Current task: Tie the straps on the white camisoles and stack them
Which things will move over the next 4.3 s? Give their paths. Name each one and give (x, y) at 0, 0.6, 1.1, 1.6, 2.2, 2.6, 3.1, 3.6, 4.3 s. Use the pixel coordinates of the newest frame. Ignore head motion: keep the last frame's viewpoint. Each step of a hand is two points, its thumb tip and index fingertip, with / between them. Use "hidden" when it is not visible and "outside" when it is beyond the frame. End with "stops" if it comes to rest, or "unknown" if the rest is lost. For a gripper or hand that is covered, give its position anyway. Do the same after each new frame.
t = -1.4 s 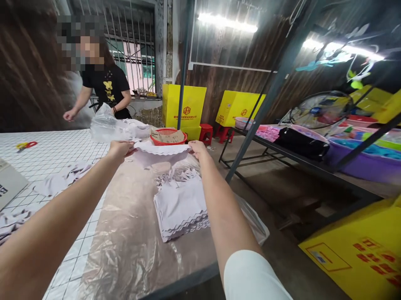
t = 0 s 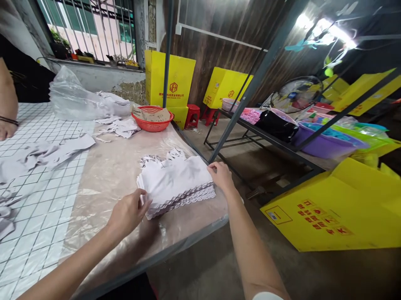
white camisole: (177, 178) (175, 170) (179, 175) stops
white camisole: hidden hidden outside (94, 240) (80, 234) (58, 246) (34, 246) (6, 273) (9, 226)
left hand: (152, 196)/(150, 194) (177, 181)/(168, 160) outside (53, 232)/(62, 228) (47, 208)/(43, 214) outside/(19, 263) (19, 230)/(52, 198) (24, 234)/(57, 207) outside

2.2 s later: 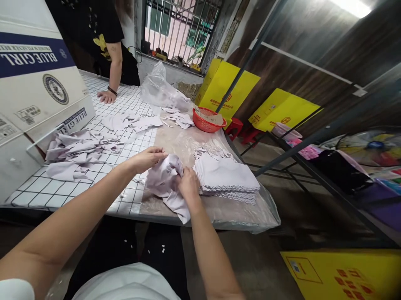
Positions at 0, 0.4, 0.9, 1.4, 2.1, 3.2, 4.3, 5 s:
white camisole: (168, 182) (169, 180) (167, 173) (169, 178) (178, 155) (180, 168) (166, 165) (154, 193)
left hand: (171, 156)/(163, 158) (154, 179)/(154, 178) (171, 160)/(171, 151) (189, 162)/(189, 156) (189, 129)/(178, 133) (190, 141)/(184, 146) (150, 125)/(143, 131) (159, 168)/(147, 164)
right hand: (178, 174)/(179, 171) (186, 166)/(188, 162) (186, 155)/(184, 158) (181, 151)/(181, 158) (183, 163)/(180, 169) (197, 138)/(189, 138) (190, 168)/(185, 167) (188, 176)/(182, 169)

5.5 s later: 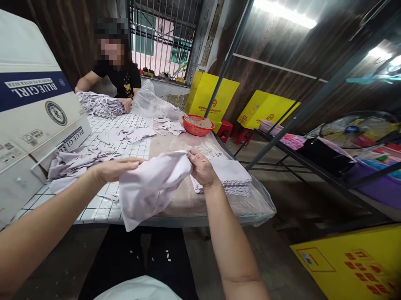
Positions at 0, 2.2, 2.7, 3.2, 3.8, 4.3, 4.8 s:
white camisole: (155, 185) (93, 245) (106, 246) (133, 203) (99, 242) (108, 217) (128, 186)

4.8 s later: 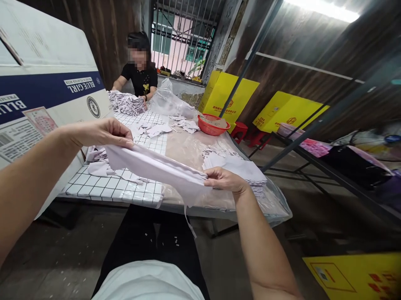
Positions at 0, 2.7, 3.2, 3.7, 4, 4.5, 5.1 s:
white camisole: (160, 170) (167, 165) (176, 169) (181, 171) (187, 158) (168, 141) (175, 158)
left hand: (132, 146)/(127, 150) (162, 147)/(161, 157) (171, 151)/(169, 162) (162, 136)/(158, 143) (173, 122)/(168, 126) (163, 113)/(156, 118) (180, 148)/(177, 142)

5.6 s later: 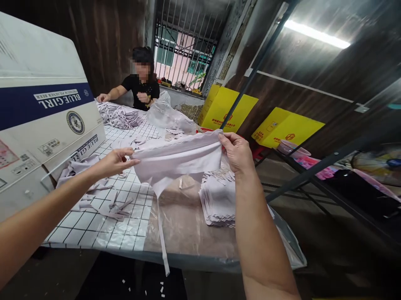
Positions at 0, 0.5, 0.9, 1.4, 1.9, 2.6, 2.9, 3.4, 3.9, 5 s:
white camisole: (179, 160) (170, 166) (156, 193) (154, 192) (159, 201) (160, 150) (172, 145) (150, 214) (148, 222) (145, 219)
left hand: (142, 162)/(138, 166) (133, 133)/(121, 133) (139, 170)/(135, 163) (141, 168)/(136, 163) (178, 190)/(168, 193) (148, 121)/(142, 124) (136, 127)/(135, 127) (119, 212)/(126, 213) (176, 206)/(180, 202) (174, 205)/(180, 201)
right hand: (216, 133)/(215, 137) (217, 165)/(213, 155) (189, 190)/(188, 192) (183, 190)/(184, 190) (168, 183)/(168, 172) (190, 161)/(189, 161) (204, 155)/(198, 153) (185, 208)/(181, 210) (174, 181)/(176, 181) (178, 206)/(182, 212)

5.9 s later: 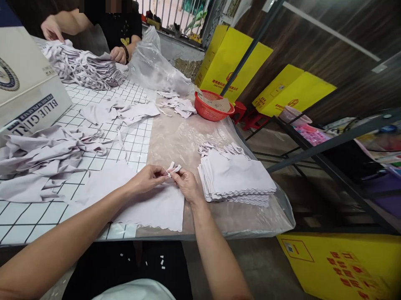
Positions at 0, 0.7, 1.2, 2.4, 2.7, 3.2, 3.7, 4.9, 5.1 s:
white camisole: (141, 204) (138, 204) (138, 206) (136, 205) (140, 204) (158, 199) (147, 197) stops
left hand: (171, 177)/(168, 181) (165, 182)/(161, 181) (159, 188)/(157, 187) (160, 185)/(154, 186) (162, 187)/(156, 187) (172, 178)/(169, 169) (147, 181)/(150, 170) stops
right hand: (170, 172)/(168, 173) (165, 175)/(169, 180) (163, 183)/(167, 186) (160, 179)/(162, 180) (162, 167)/(169, 165) (178, 149)/(180, 145) (127, 153)/(133, 152) (143, 159)/(143, 163) (149, 175)/(155, 183)

